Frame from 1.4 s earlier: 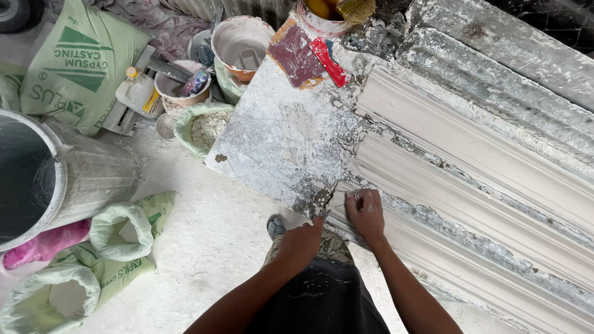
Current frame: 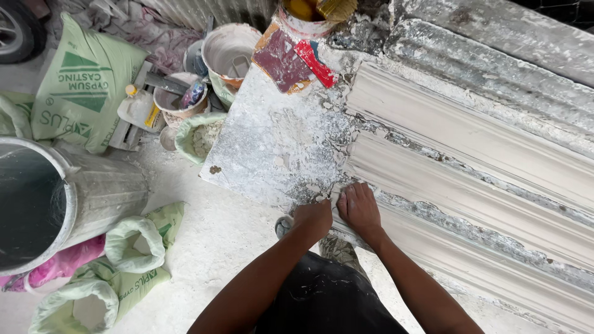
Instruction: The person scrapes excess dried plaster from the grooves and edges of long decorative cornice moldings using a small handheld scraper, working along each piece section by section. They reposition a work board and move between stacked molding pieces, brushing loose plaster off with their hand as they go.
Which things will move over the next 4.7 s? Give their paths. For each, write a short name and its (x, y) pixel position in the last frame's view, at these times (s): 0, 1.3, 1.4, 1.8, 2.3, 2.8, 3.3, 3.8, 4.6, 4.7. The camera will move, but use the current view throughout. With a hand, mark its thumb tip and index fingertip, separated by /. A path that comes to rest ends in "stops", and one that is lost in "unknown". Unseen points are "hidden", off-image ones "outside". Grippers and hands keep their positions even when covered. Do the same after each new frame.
small metal scraper: (329, 203) (328, 197) (331, 190) (331, 188) (333, 171) (336, 174) (347, 167) (350, 164) (343, 165) (344, 165)
left hand: (323, 212)/(321, 210) (316, 205)/(315, 205) (316, 200)/(317, 195) (324, 194)/(326, 184) (326, 188)/(327, 174) (328, 189)/(330, 175) (337, 186)/(337, 176) (354, 176)/(350, 174) (333, 183)/(335, 173) (335, 183)/(336, 172)
right hand: (342, 196)/(344, 191) (349, 198)/(351, 200) (350, 198)/(351, 201) (362, 186)/(358, 188) (356, 160)/(357, 156) (331, 157)/(333, 159) (368, 138)/(372, 145) (371, 149)/(375, 147) (370, 151)/(372, 156) (370, 153)/(373, 158)

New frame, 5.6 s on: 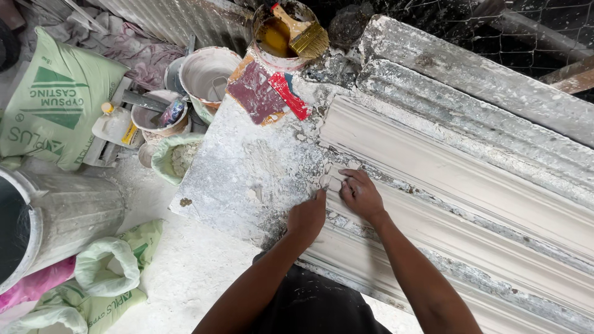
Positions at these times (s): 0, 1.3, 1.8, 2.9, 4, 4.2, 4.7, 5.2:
small metal scraper: (324, 189) (322, 175) hidden (308, 189) (321, 156) (321, 154) (325, 148) (323, 142)
left hand: (320, 205)/(318, 198) (321, 183)/(314, 190) (325, 183)/(320, 184) (310, 179)/(311, 174) (315, 167)/(316, 156) (311, 172)/(313, 159) (315, 165)/(315, 159) (315, 151)/(316, 148)
right hand: (344, 184)/(350, 189) (343, 190)/(346, 193) (342, 190)/(344, 191) (339, 192)/(342, 194) (317, 125)/(322, 122) (321, 116)/(320, 121) (329, 118)/(324, 123) (326, 113)/(328, 116)

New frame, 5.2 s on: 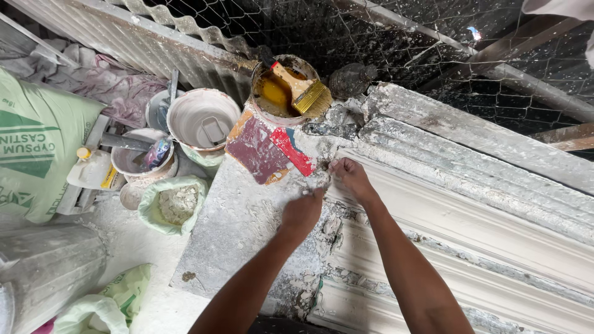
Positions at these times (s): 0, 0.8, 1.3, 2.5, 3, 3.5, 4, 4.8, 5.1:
small metal scraper: (324, 188) (326, 182) (323, 185) (308, 177) (336, 156) (202, 216) (359, 240) (345, 227) (375, 241)
left hand: (317, 199)/(316, 194) (324, 192)/(323, 189) (314, 200)/(314, 191) (316, 177)/(315, 174) (332, 168)/(328, 157) (203, 215)/(207, 215) (368, 267)/(356, 236) (333, 235)/(332, 228) (356, 244)/(358, 234)
right hand: (327, 164)/(330, 167) (349, 170)/(360, 164) (355, 170)/(354, 170) (352, 178)/(353, 181) (355, 174)/(359, 176) (383, 227)/(391, 215) (362, 290)/(368, 250) (364, 242)/(355, 228) (387, 254)/(375, 239)

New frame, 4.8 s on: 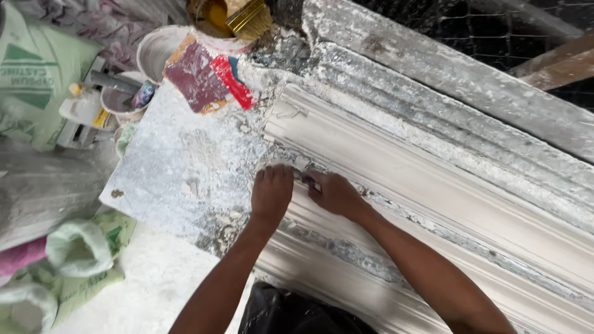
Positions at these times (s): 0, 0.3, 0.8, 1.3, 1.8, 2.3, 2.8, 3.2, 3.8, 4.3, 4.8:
small metal scraper: (299, 175) (326, 192) (314, 194) (323, 194) (411, 237) (499, 278) (523, 280) outside outside outside outside
left hand: (286, 183)/(286, 176) (307, 194)/(310, 184) (318, 215)/(326, 212) (293, 183)/(308, 180) (395, 222)/(389, 221) (481, 260)/(473, 259) (506, 270)/(508, 264) outside outside outside outside
right hand: (314, 192)/(308, 178) (334, 206)/(327, 191) (315, 260)/(323, 223) (422, 289)/(454, 288) (428, 297)/(451, 292) (430, 297)/(452, 295) outside outside outside outside outside

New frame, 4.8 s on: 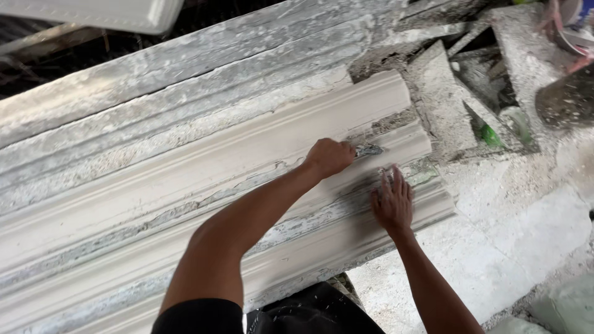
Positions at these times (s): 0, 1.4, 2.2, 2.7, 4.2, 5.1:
small metal scraper: (364, 150) (382, 167) (424, 161) (418, 141) (421, 127) (400, 97)
left hand: (342, 155)/(344, 149) (380, 180)/(377, 173) (358, 157)/(344, 139) (362, 160)/(344, 143) (351, 140)/(336, 125) (352, 142)/(336, 127)
right hand: (373, 191)/(385, 170) (380, 190)/(383, 178) (431, 170)/(430, 165) (432, 151)/(429, 149) (427, 134)/(422, 129) (410, 107)/(405, 106)

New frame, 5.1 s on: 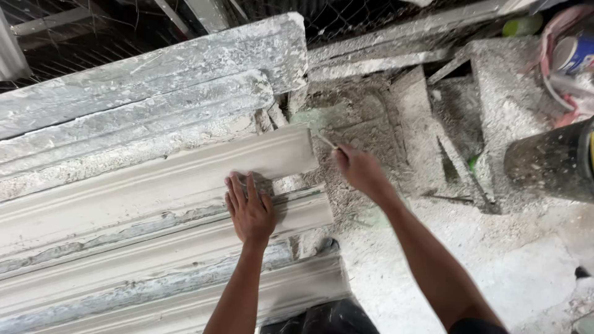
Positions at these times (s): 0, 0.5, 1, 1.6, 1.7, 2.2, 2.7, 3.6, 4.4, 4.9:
small metal scraper: (329, 144) (360, 157) (384, 307) (370, 289) (373, 303) (371, 264) (369, 249) outside outside outside
left hand: (262, 192)/(248, 172) (262, 192)/(248, 172) (263, 199)/(252, 179) (276, 263)/(271, 243) (276, 264)/(272, 245) (279, 264)/(273, 244) (290, 247)/(280, 223) outside outside outside
right hand: (336, 157)/(336, 152) (368, 185)/(367, 178) (395, 324)/(390, 312) (376, 305)/(373, 292) (373, 309)/(369, 292) (377, 278)/(373, 263) (381, 259)/(382, 267) outside outside outside

